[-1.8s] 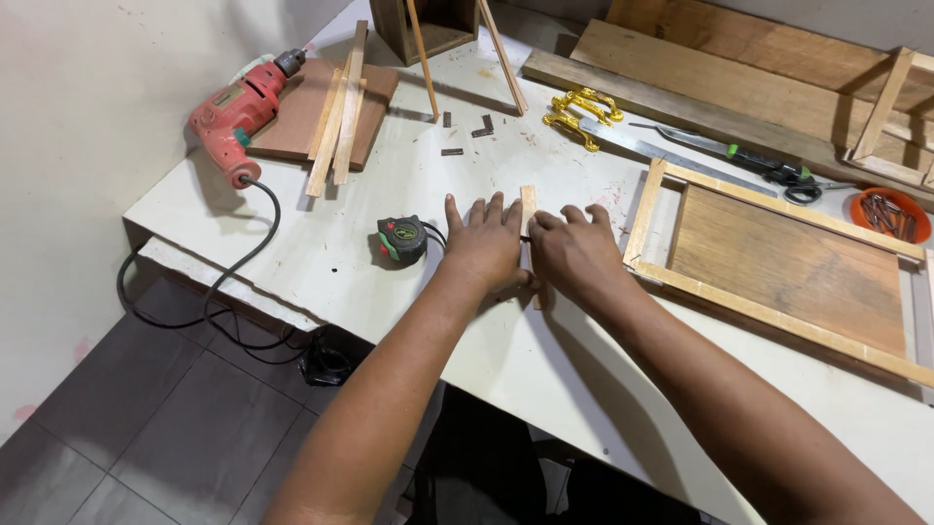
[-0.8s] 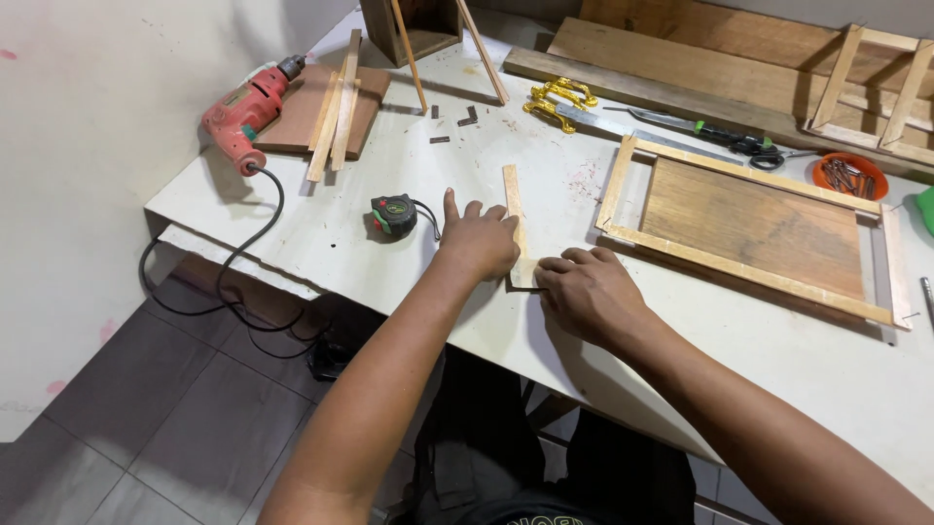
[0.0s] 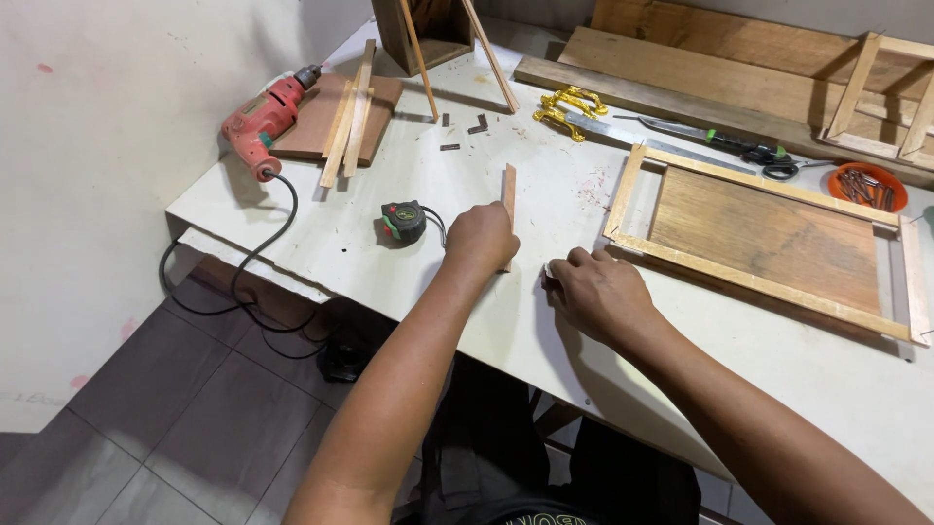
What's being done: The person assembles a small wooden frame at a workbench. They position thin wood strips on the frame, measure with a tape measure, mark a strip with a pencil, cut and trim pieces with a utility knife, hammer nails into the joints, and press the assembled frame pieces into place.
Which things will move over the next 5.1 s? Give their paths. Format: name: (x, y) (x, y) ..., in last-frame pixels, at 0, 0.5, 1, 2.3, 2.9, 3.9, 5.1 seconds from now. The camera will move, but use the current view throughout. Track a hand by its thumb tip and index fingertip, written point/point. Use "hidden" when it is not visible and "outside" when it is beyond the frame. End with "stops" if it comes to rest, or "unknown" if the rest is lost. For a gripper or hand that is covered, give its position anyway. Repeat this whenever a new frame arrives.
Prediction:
folded piece of sandpaper: (553, 274) (535, 223) (499, 232) (500, 224) (495, 197) (492, 190) (502, 226)
left hand: (504, 239)/(496, 228) (508, 231)/(505, 212) (512, 292)/(507, 287) (498, 287)/(499, 280) (496, 287)/(501, 272) (495, 285)/(499, 271) (481, 214)/(481, 217)
right hand: (551, 295)/(566, 279) (541, 236)/(545, 226) (515, 245)/(508, 228) (516, 242)/(514, 228) (508, 214)/(515, 209) (505, 203)/(508, 200) (513, 236)/(513, 230)

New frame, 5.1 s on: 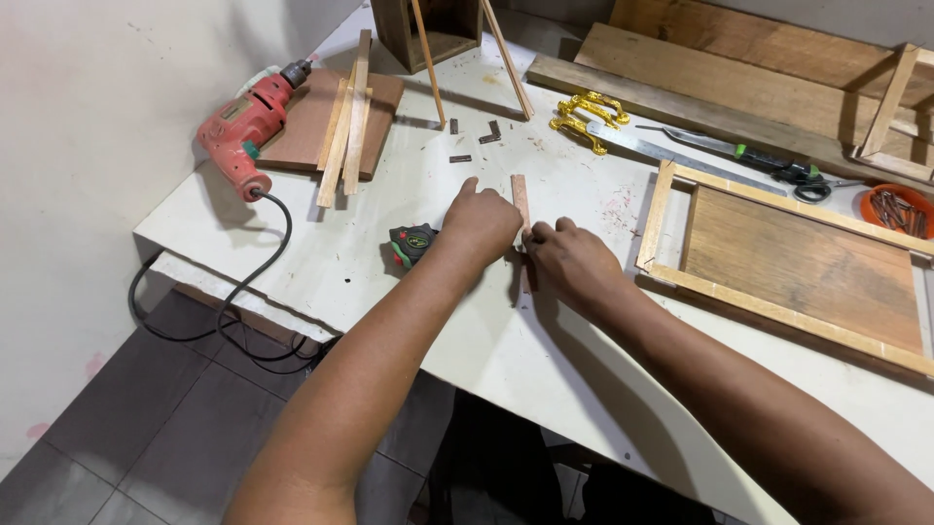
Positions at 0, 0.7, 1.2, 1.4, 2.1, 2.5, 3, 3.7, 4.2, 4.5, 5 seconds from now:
short thin wood strip: (525, 230) (522, 232) (521, 234) (519, 232) (523, 236) (523, 232) (516, 230) (513, 231) (521, 209) (561, 206) (668, 221)
folded piece of sandpaper: (525, 245) (524, 273) (522, 294) (517, 271) (521, 284) (525, 291) (518, 233) (564, 300) (593, 307) stops
left hand: (500, 229)/(498, 231) (504, 224)/(502, 223) (494, 220)/(499, 222) (495, 222)/(499, 223) (493, 233)/(502, 234) (489, 233)/(498, 235) (494, 232)/(496, 230) (526, 241)/(505, 232) (499, 218)/(505, 203) (541, 223)/(550, 209) (649, 235)/(652, 214)
right hand: (538, 257)/(537, 249) (529, 258)/(535, 278) (542, 316)/(546, 313) (534, 291)/(537, 287) (546, 305)/(547, 302) (551, 308)/(533, 282) (531, 255)/(533, 243) (581, 326)/(573, 280) (555, 268)/(554, 244) (560, 224)/(557, 210) (669, 227)/(653, 237)

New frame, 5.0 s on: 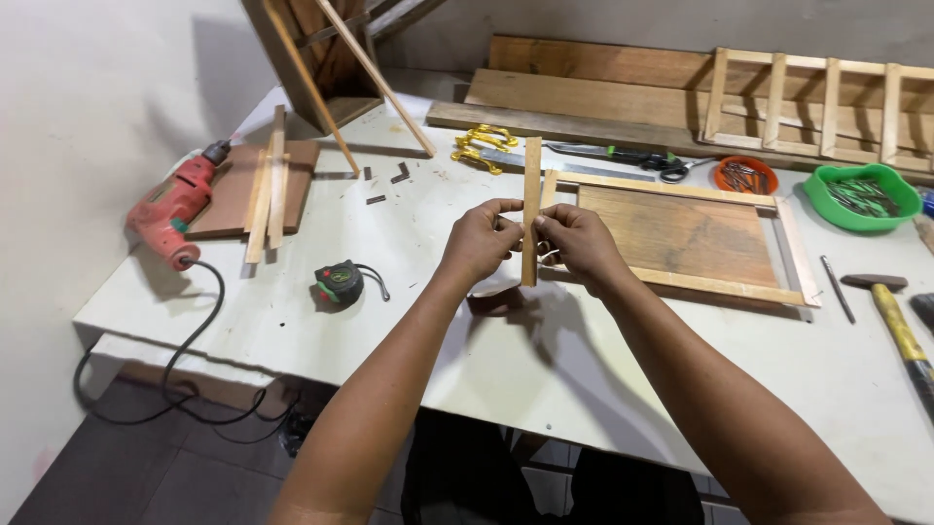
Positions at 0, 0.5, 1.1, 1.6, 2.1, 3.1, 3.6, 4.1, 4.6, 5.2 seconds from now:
short thin wood strip: (531, 211) (634, 225) (614, 236) stops
black and green tape measure: (337, 284) (337, 284) (337, 284) (337, 284) (348, 271) (433, 199) (589, 186) (626, 189) (645, 197) (641, 202)
left hand: (521, 227)/(523, 209) (634, 232)/(627, 216) (612, 238)/(604, 223) (500, 229)/(496, 209) (319, 269)/(315, 256) (412, 197)/(415, 197) (568, 178)/(572, 184) (579, 179)/(574, 186) (547, 177)/(542, 186) (543, 186)/(538, 194)
right hand: (539, 217)/(531, 228) (636, 232)/(634, 223) (620, 241)/(627, 224) (507, 218)/(504, 203) (335, 276)/(326, 245) (412, 215)/(413, 188) (571, 191)/(580, 171) (612, 182)/(606, 178) (638, 194)/(633, 190) (636, 194)/(631, 192)

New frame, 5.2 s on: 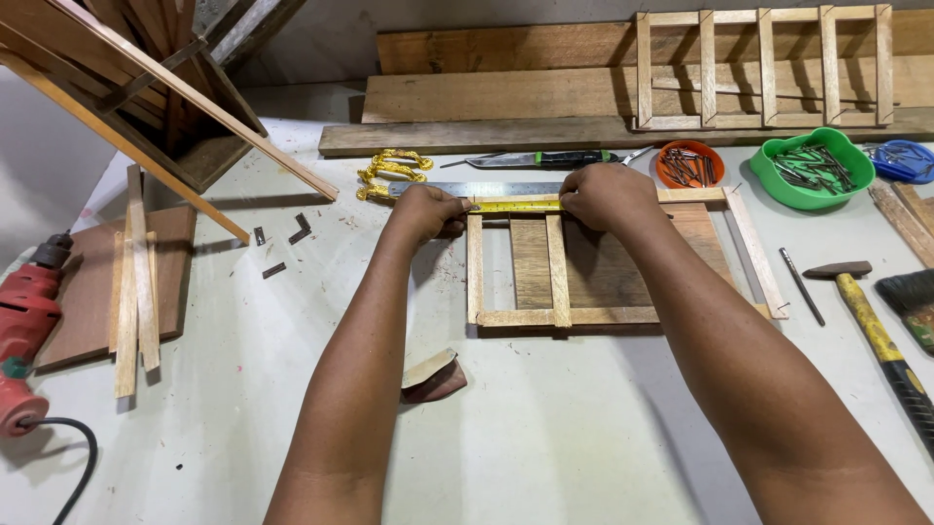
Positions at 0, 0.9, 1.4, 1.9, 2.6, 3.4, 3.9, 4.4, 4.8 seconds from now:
short thin wood strip: (559, 265) (559, 265) (559, 265) (559, 265) (559, 265) (557, 262) (547, 257) stops
black and green tape measure: (578, 200) (590, 301) (584, 307) (367, 300) (286, 346) (299, 363) stops
left hand: (467, 203)/(463, 211) (473, 302)/(463, 305) (467, 308)/(463, 312) (328, 304)/(326, 307) (262, 327)/(261, 329) (555, 261)/(540, 252) (543, 261)/(532, 250) stops
right hand: (569, 201)/(565, 196) (580, 311)/(577, 301) (575, 312)/(573, 303) (349, 328)/(338, 270) (280, 387)/(252, 322) (573, 270)/(581, 250) (550, 276)/(555, 252) (544, 274)/(556, 262) (545, 275)/(558, 265)

